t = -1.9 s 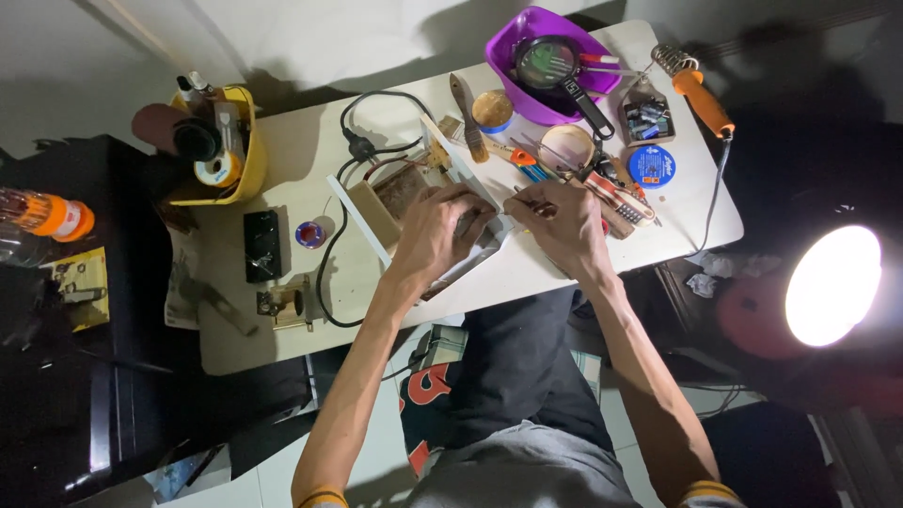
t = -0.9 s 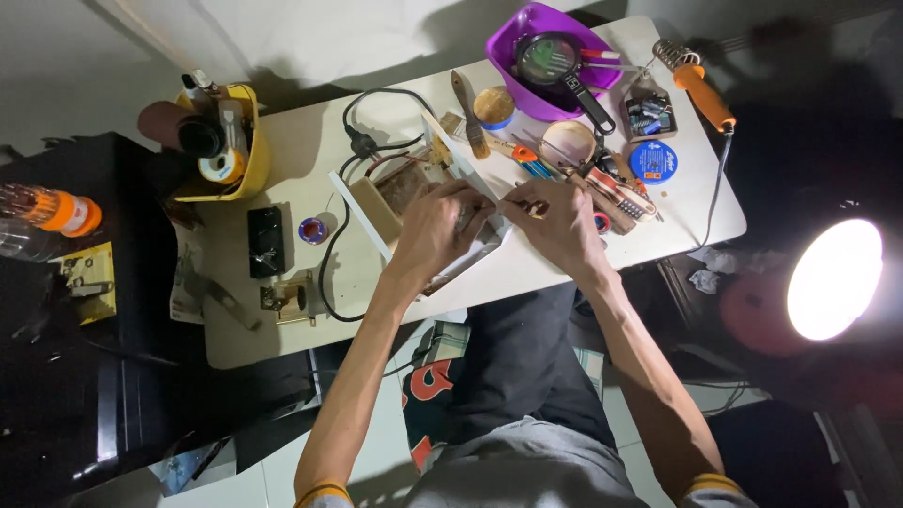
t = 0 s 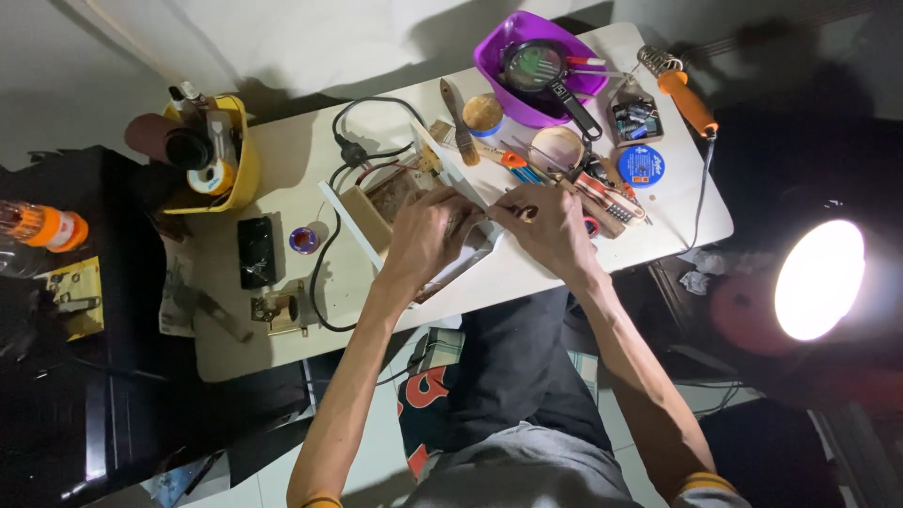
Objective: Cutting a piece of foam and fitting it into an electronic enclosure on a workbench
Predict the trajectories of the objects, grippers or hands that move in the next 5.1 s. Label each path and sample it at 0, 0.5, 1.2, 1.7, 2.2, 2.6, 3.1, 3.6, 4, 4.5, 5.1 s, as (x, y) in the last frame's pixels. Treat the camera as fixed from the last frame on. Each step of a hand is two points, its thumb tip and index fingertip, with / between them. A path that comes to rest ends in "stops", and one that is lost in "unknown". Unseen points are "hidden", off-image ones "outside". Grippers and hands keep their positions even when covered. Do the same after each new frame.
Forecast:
right hand: (495, 209)/(501, 199) (494, 211)/(500, 200) (493, 212)/(497, 201) (496, 211)/(500, 202) (498, 209)/(503, 202) (494, 213)/(499, 204) (519, 204)/(509, 198) (493, 209)/(496, 207) (501, 211)/(510, 201) (501, 210)/(512, 208) (519, 203)/(509, 195)

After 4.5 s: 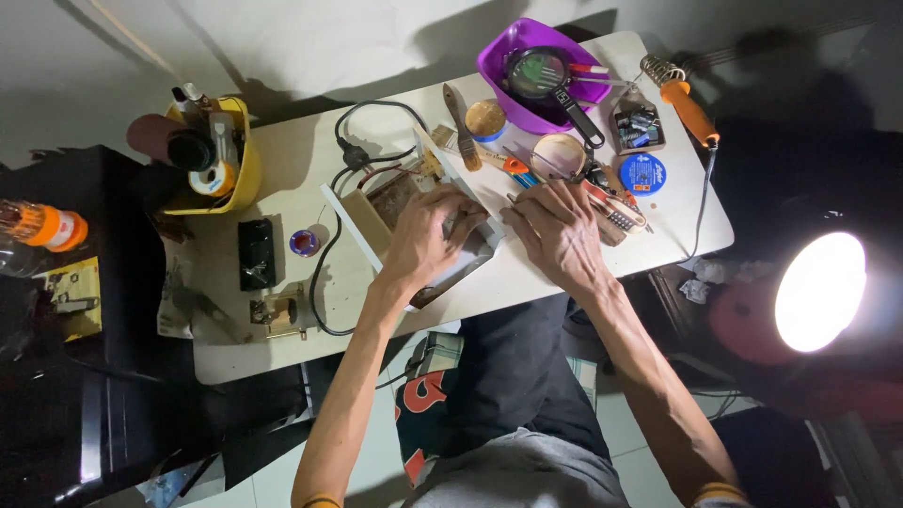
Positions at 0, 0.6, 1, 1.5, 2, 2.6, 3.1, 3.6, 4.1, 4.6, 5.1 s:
right hand: (502, 216)/(514, 213) (521, 209)/(511, 200) (505, 221)/(504, 209) (498, 217)/(499, 204) stops

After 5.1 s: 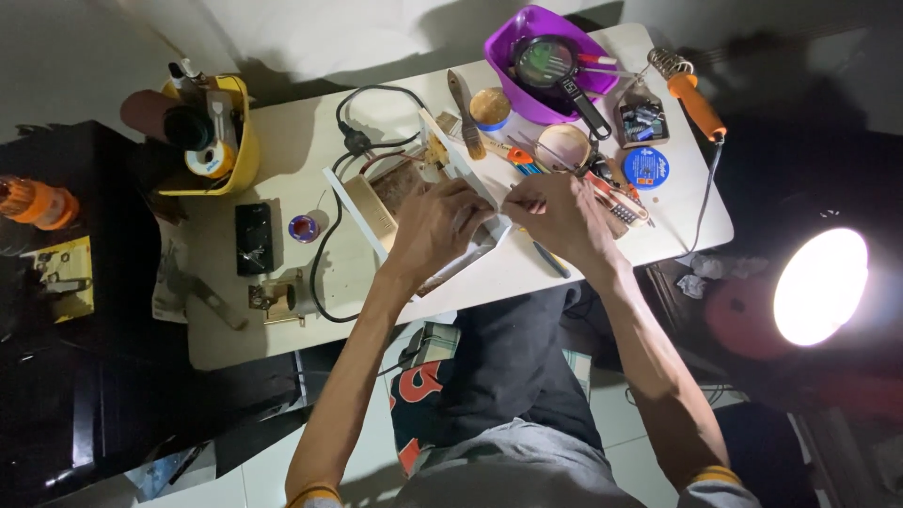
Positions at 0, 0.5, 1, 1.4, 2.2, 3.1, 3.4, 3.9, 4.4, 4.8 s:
left hand: (490, 214)/(486, 214) (493, 206)/(493, 206) (490, 209)/(491, 203) (490, 206)/(488, 204) (490, 207)/(489, 203) (454, 205)/(453, 182) (458, 240)/(463, 241) (420, 267)/(427, 274) (418, 265)/(423, 271) (424, 259)/(423, 265)
right hand: (504, 206)/(509, 199) (522, 241)/(516, 230) (508, 207)/(507, 206) (514, 209)/(518, 196) (506, 205)/(511, 204) (444, 280)/(451, 272) (442, 280)/(448, 278) (449, 276)/(451, 282) (453, 277)/(451, 275) (460, 262)/(463, 261)

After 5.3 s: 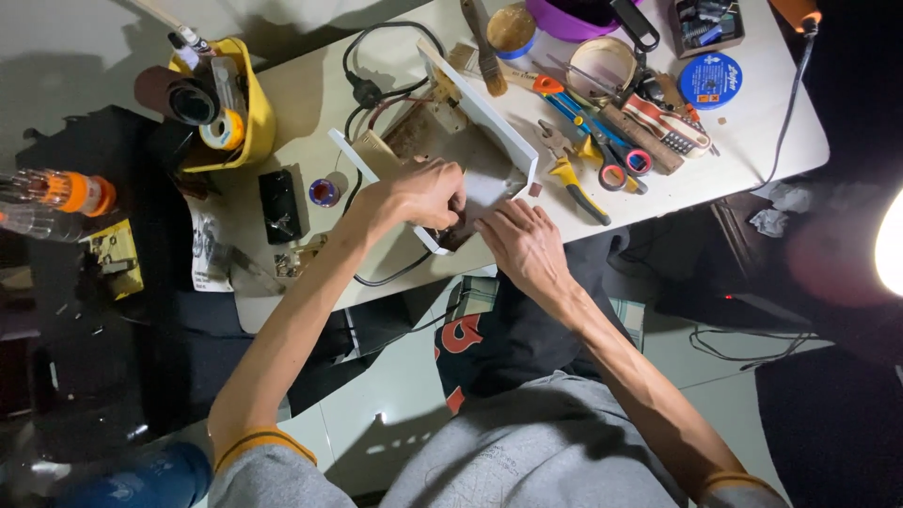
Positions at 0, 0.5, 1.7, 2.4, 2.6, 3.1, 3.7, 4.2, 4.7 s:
small reddish-brown square piece: (535, 189) (538, 195) (499, 226) (482, 224) (476, 219) (477, 215) (479, 216) (480, 211) (487, 207)
left hand: (448, 212)/(441, 220) (452, 222)/(456, 219) (462, 214)/(464, 220) (461, 211)/(462, 219) (460, 207)/(464, 217) (455, 208)/(466, 214) (452, 210)/(463, 217) (454, 207)/(463, 214) (458, 203)/(469, 209)
right hand: (481, 224)/(487, 225) (528, 202)/(533, 192) (506, 234)/(503, 223) (489, 230)/(489, 224) (485, 221)/(488, 218) (484, 217)/(491, 216) (484, 216)/(489, 215) (487, 212)/(495, 213) (491, 210)/(497, 208)

